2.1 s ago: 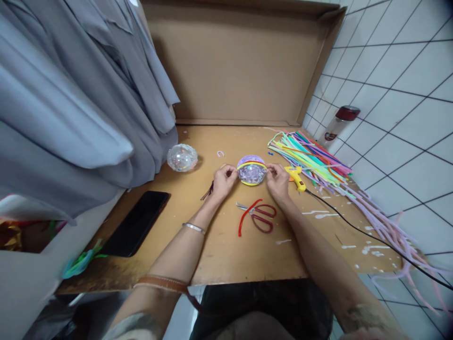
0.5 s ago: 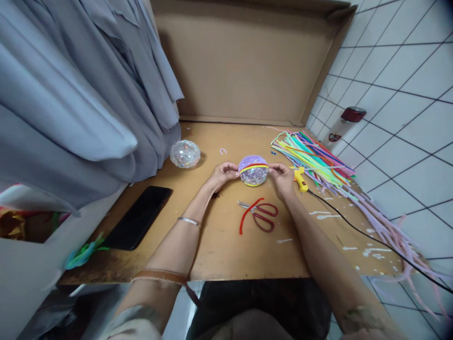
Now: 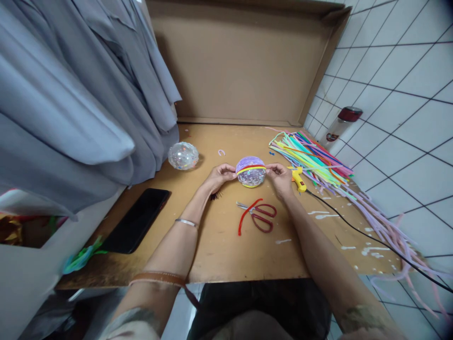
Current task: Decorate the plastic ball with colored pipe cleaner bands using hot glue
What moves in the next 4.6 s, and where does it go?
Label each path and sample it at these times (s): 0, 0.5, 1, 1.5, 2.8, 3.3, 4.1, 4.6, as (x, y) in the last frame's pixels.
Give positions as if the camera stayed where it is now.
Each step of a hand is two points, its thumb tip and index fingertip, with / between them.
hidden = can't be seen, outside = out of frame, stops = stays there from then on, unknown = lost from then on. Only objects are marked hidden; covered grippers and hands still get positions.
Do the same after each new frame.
left hand: (239, 176)/(233, 172) (239, 175)/(233, 171) (237, 174)/(233, 170) (238, 174)/(230, 173) (244, 166)/(231, 174) stops

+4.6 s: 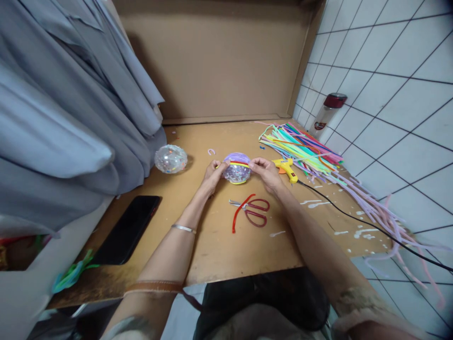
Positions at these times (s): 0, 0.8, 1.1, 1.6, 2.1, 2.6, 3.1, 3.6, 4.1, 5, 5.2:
left hand: (231, 160)/(220, 168) (231, 160)/(220, 168) (232, 161)/(222, 167) (228, 161)/(227, 164) (228, 162)/(226, 165) (229, 163)/(224, 167) (231, 166)/(226, 169) (230, 167)/(226, 171) (229, 169)/(225, 171) (226, 171)/(222, 171) (225, 171)/(221, 172)
right hand: (246, 164)/(250, 166) (248, 164)/(244, 167) (250, 164)/(247, 167) (254, 164)/(253, 165) (256, 163)/(256, 164) (255, 163)/(256, 164) (255, 164)/(257, 165) (254, 164)/(256, 165) (253, 165)/(256, 166) stops

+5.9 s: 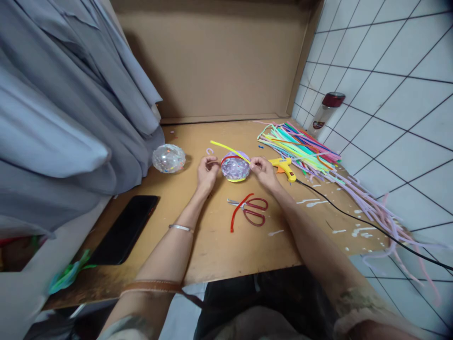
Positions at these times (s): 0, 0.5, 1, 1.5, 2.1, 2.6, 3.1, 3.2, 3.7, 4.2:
short yellow pipe cleaner: (231, 149) (231, 151) (223, 164) (221, 171) (219, 174) (221, 173) (219, 174) (222, 175) (233, 180) (234, 180)
yellow hot glue gun: (285, 166) (285, 166) (285, 166) (281, 163) (287, 159) (289, 155) (278, 159) (277, 159) (273, 161) (273, 160)
left hand: (217, 166)/(214, 160) (231, 168)/(228, 158) (239, 170)/(241, 167) (235, 167)/(237, 168) (234, 169)/(236, 168) (234, 168)/(235, 168) (232, 166)/(231, 166) (231, 165)/(231, 165) (239, 161)/(239, 164) (241, 162)/(239, 166)
right hand: (248, 165)/(251, 167) (249, 166)/(250, 167) (245, 166)/(241, 169) (272, 160)/(282, 158) (282, 165)/(291, 163) (283, 159)/(288, 159) (270, 162)/(274, 165) (269, 164)/(273, 167) (266, 165)/(270, 168) (265, 165)/(269, 168)

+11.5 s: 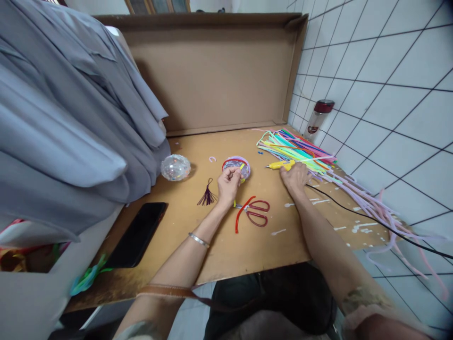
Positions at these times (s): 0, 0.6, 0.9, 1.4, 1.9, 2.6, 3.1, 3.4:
short yellow pipe cleaner: (234, 183) (232, 176) (232, 175) (235, 177) (238, 176) (227, 161) (224, 157) hidden
left hand: (242, 169)/(240, 171) (243, 169)/(242, 166) (243, 168)/(238, 166) (246, 171)/(239, 168) (249, 173)/(244, 171) (234, 163)/(231, 164) (230, 158)/(231, 161) (242, 160)/(240, 165)
right hand: (284, 167)/(293, 166) (276, 165)/(273, 162) (266, 165)/(264, 165) (246, 171)/(246, 173) (248, 171)/(250, 175) (254, 166)/(254, 168) (251, 158)/(249, 155) (243, 163)/(241, 164)

